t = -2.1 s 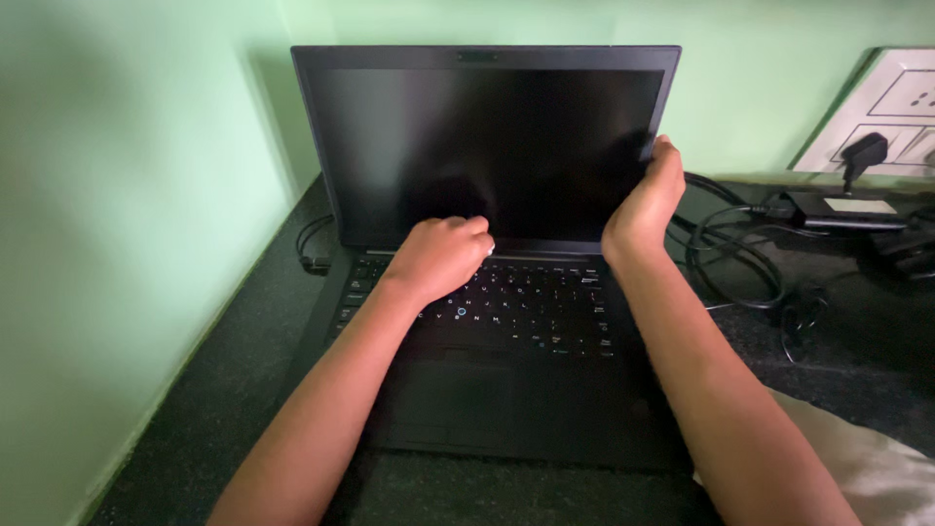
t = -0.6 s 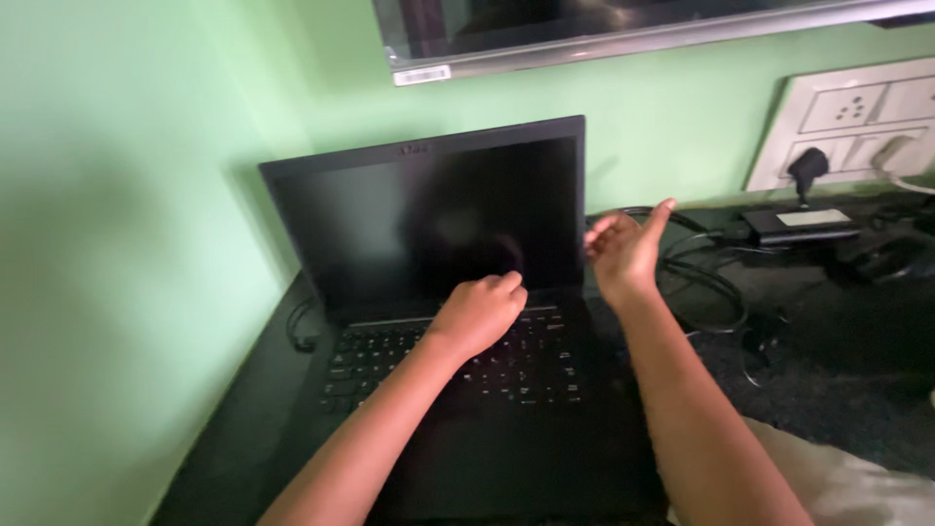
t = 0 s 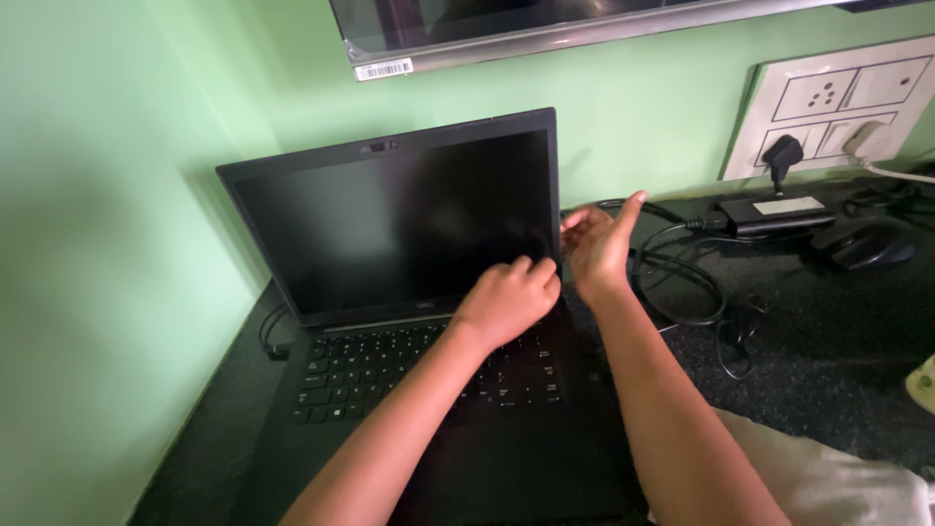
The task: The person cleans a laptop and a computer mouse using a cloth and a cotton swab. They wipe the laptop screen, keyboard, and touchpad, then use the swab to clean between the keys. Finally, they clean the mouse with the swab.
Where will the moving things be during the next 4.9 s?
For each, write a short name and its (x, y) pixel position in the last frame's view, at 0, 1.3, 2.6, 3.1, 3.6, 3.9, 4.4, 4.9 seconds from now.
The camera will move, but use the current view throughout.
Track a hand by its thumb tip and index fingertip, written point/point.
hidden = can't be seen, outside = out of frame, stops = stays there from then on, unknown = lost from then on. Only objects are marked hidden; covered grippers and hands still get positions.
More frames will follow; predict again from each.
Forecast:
small white cotton wad: hidden hidden (540, 134) (522, 131) (495, 135) (457, 143) (369, 157) (264, 174)
left hand: (534, 288)/(535, 284) (525, 176)/(529, 170) (533, 134)/(526, 140) (520, 134)/(508, 139) (496, 142)/(488, 144) (463, 146)/(451, 150) (380, 154)/(367, 160) (283, 168)/(271, 177)
right hand: (647, 199)/(577, 227) (566, 179)/(562, 193) (567, 184)/(555, 194) (570, 184)/(553, 192) (570, 182)/(556, 194) (572, 181)/(563, 194) stops

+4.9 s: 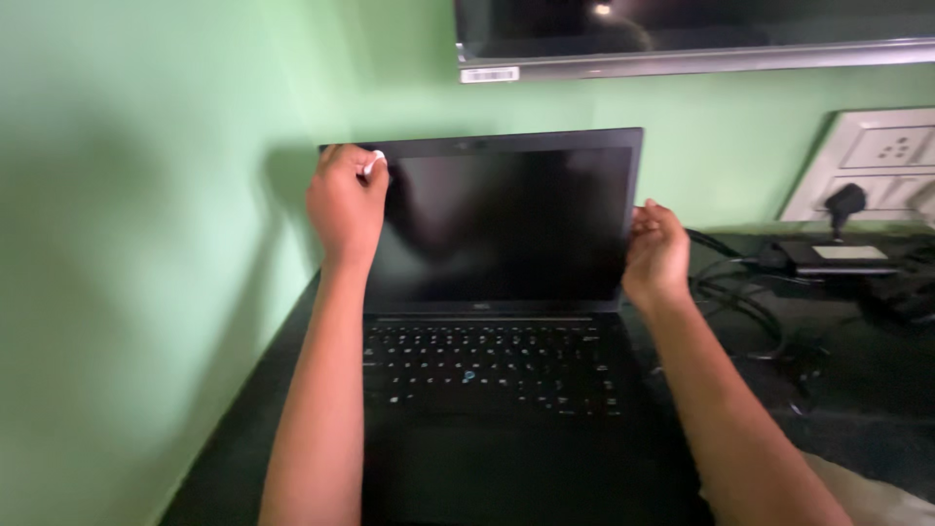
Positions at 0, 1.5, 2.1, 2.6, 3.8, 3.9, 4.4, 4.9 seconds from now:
small white cotton wad: (374, 161) (358, 318) (364, 315) (465, 329) (714, 348) stops
off-white cleaning cloth: (855, 497) (855, 497) (855, 497) (855, 497) outside outside (624, 348) outside
left hand: (381, 158)/(370, 164) (358, 316)/(366, 309) (368, 320)/(370, 311) (461, 324)/(459, 304) (443, 366)/(446, 346) (429, 363)/(432, 348) (369, 320)/(348, 270) (351, 331)/(338, 264)
right hand: (649, 206)/(640, 218) (653, 212)/(635, 217) (671, 196)/(661, 199) (455, 356)/(450, 310) outside/(732, 477) outside/(729, 467) (624, 364)/(587, 318) outside

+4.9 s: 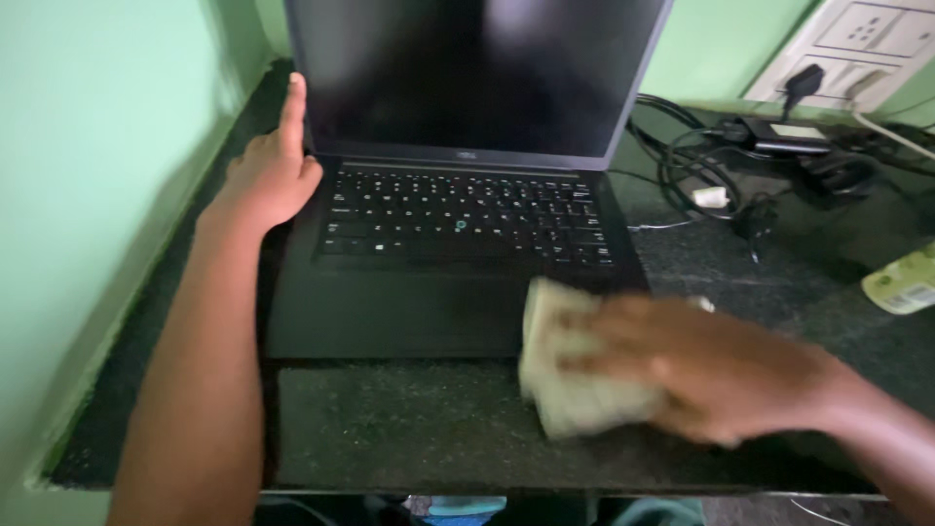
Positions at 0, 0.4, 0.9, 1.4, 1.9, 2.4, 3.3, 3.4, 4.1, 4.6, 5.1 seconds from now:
off-white cleaning cloth: (599, 365) (584, 284) (379, 278) (644, 274) (460, 465) (439, 262) (391, 403) (370, 252) (368, 287) (380, 357) (421, 360)
left hand: (309, 167)/(289, 75) (313, 170)/(293, 80) (311, 168)/(291, 76) (310, 172)/(292, 85) (311, 173)/(298, 83) (311, 167)/(293, 75) (267, 156)/(290, 145) (266, 162)/(290, 149) (266, 157)/(286, 153) (273, 151)/(290, 153) (478, 404)/(469, 263)
right hand: (638, 405)/(553, 357) (595, 310)/(540, 286) (408, 298)/(342, 287) (653, 292)/(605, 256) (528, 412)/(441, 404) (457, 288)/(386, 258) (421, 408)/(319, 422) (395, 267)/(338, 249) (402, 299)/(303, 259) (438, 405)/(350, 384) (614, 132)/(598, 144)

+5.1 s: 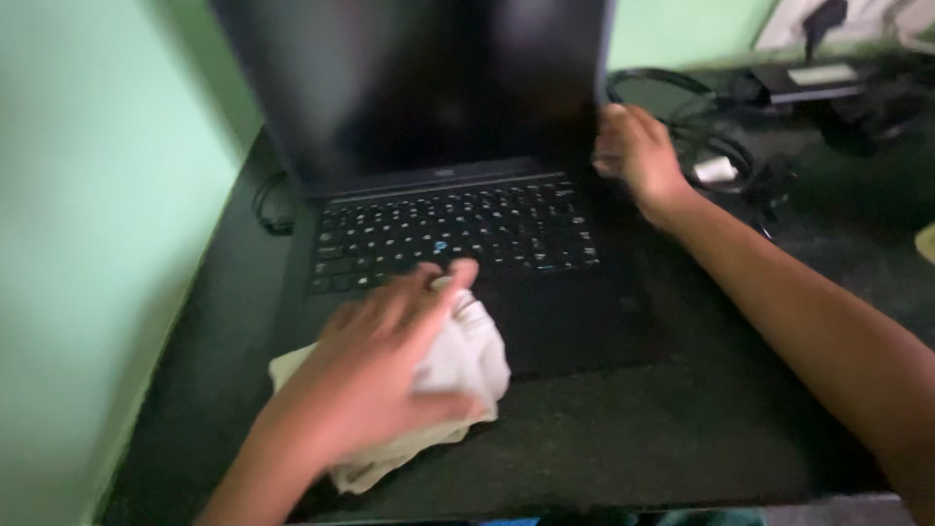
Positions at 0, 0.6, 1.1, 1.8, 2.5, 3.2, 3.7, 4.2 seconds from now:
off-white cleaning cloth: (416, 377) (556, 305) (570, 206) (613, 363) (639, 321) (627, 283) (676, 356) (495, 174)
left hand: (472, 420)/(455, 276) (547, 360)/(585, 273) (602, 210)/(607, 150) (610, 382)/(669, 344) (646, 356)/(699, 302) (632, 314)/(687, 259) (656, 391)/(745, 348) (523, 195)/(541, 136)
right hand: (619, 112)/(605, 127) (607, 118)/(613, 147) (623, 122)/(611, 141) (621, 121)/(612, 145) (618, 120)/(614, 142) (617, 120)/(616, 143) (627, 112)/(619, 115) (626, 112)/(610, 125)

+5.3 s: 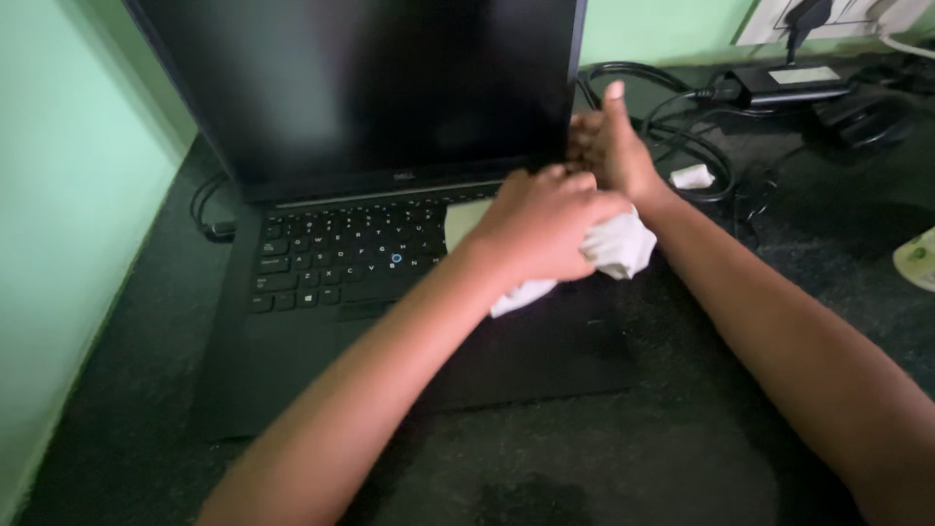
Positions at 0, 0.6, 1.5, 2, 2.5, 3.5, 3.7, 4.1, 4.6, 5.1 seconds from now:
off-white cleaning cloth: (562, 248) (313, 217) (542, 259) (606, 491) (549, 308) (517, 323) (478, 336) (538, 307) (486, 351) (274, 233)
left hand: (582, 257)/(624, 213) (324, 235)/(336, 171) (565, 275)/(593, 205) outside/(659, 464) (555, 339)/(597, 283) (507, 353)/(561, 306) (475, 357)/(519, 306) (549, 344)/(593, 285) (489, 390)/(539, 333) (294, 236)/(287, 193)
right hand: (622, 86)/(567, 125) (609, 83)/(558, 123) (592, 89)/(561, 129) (594, 92)/(559, 128) (593, 94)/(562, 128) (589, 101)/(567, 144) (588, 102)/(561, 144) (586, 100)/(564, 143) (588, 100)/(562, 140) (599, 96)/(579, 138)

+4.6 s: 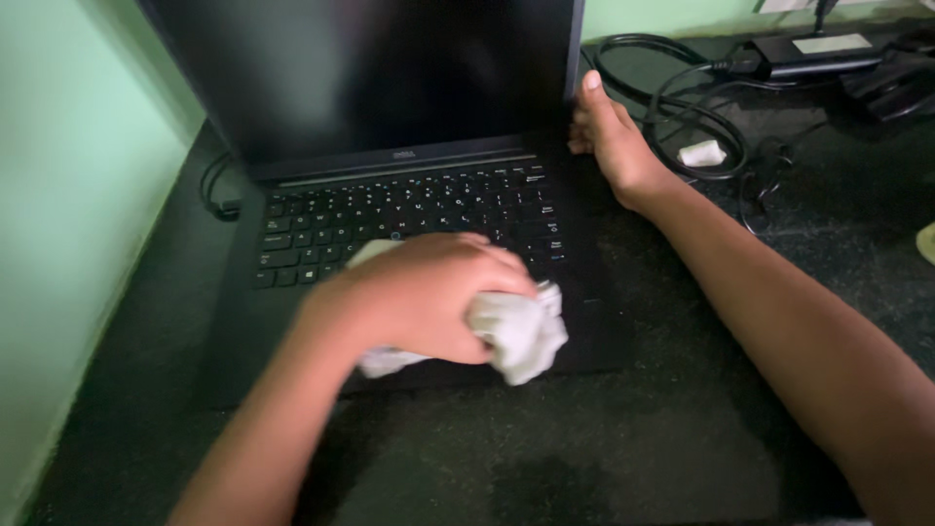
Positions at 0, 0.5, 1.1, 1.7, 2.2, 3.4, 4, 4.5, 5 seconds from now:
off-white cleaning cloth: (482, 324) (283, 208) (268, 294) (413, 320) (288, 299) (612, 370) (605, 466) (581, 445) (557, 442)
left hand: (484, 362)/(536, 309) (301, 210)/(296, 168) (278, 303)/(288, 250) (450, 327)/(463, 299) (318, 297)/(328, 246) (610, 413)/(639, 321) (601, 515)/(676, 455) (615, 495)/(699, 444) (624, 488)/(709, 435)
right hand: (597, 76)/(572, 118) (610, 71)/(590, 116) (613, 72)/(582, 110) (609, 75)/(581, 116) (605, 76)/(580, 114) (605, 78)/(586, 122) (600, 71)/(579, 112) outside outside

